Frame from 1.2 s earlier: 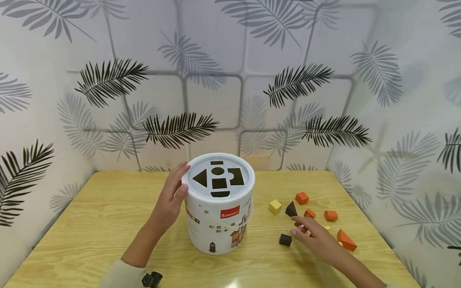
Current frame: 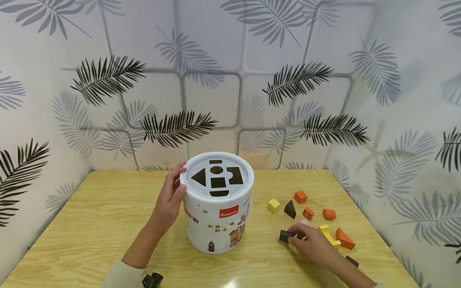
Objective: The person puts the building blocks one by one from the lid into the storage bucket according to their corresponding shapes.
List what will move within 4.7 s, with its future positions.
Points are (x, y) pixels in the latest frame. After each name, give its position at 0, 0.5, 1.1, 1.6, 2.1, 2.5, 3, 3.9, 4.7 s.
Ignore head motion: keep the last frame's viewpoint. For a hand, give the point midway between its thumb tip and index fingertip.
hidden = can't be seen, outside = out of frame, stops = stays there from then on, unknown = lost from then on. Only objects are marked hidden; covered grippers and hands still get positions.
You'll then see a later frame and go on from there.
dark brown rectangular block: (285, 236) (284, 215) (273, 175) (253, 160) (234, 155) (222, 157) (218, 158) hidden hidden
right hand: (284, 229) (284, 208) (275, 173) (256, 158) (238, 154) (227, 154) (224, 155) (231, 155) (269, 178)

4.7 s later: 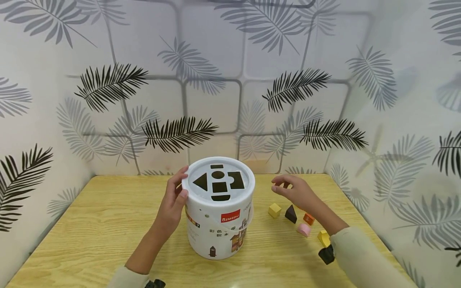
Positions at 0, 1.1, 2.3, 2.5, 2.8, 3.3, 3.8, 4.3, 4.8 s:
yellow cube block: (274, 210) (274, 210) (273, 212) (274, 211) (274, 209) (277, 201) (272, 187) (269, 170) (245, 173)
right hand: (270, 182) (275, 198) (272, 203) (273, 202) (273, 200) (275, 193) (272, 182) (269, 168) (248, 169)

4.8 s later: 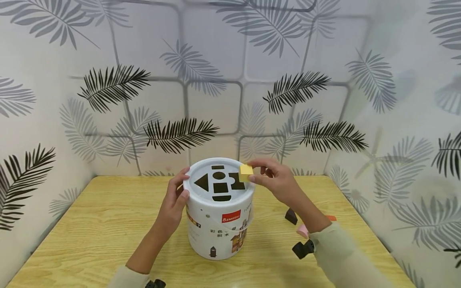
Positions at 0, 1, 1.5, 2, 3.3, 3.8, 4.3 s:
yellow cube block: (246, 173) (221, 184) (223, 185) hidden hidden hidden hidden
right hand: (249, 170) (225, 179) (227, 182) (238, 177) (284, 194) (287, 202) (287, 205)

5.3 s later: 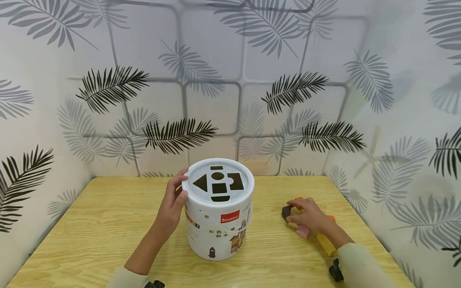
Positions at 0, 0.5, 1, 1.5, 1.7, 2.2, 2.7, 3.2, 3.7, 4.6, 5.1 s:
dark brown triangular block: (287, 213) (279, 202) (272, 189) (262, 174) (253, 172) (227, 172) (210, 174) (203, 178) (202, 183) hidden hidden
right hand: (283, 205) (278, 195) (272, 182) (263, 169) (255, 168) (232, 169) (215, 170) (208, 173) (208, 176) (256, 166) (282, 173)

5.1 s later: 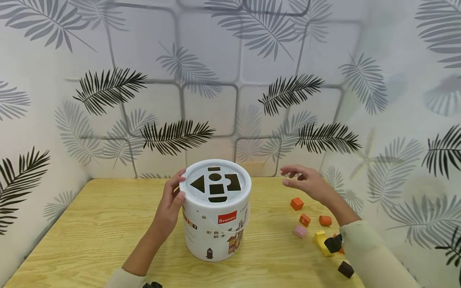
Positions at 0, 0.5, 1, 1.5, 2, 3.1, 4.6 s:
orange cube block: (297, 204) (297, 204) (297, 204) (297, 204) (297, 204) (290, 194) (239, 174)
right hand: (279, 173) (292, 182) (297, 189) (295, 195) (293, 197) (286, 187) (242, 170)

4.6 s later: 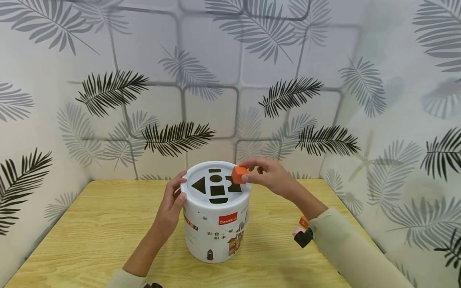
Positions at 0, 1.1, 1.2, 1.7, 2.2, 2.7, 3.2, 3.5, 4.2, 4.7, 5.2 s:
orange cube block: (239, 174) (218, 185) (218, 186) hidden hidden hidden hidden hidden hidden hidden hidden
right hand: (242, 171) (221, 181) (221, 182) (224, 181) (262, 181) (296, 202) (317, 223) (320, 230) (314, 232) stops

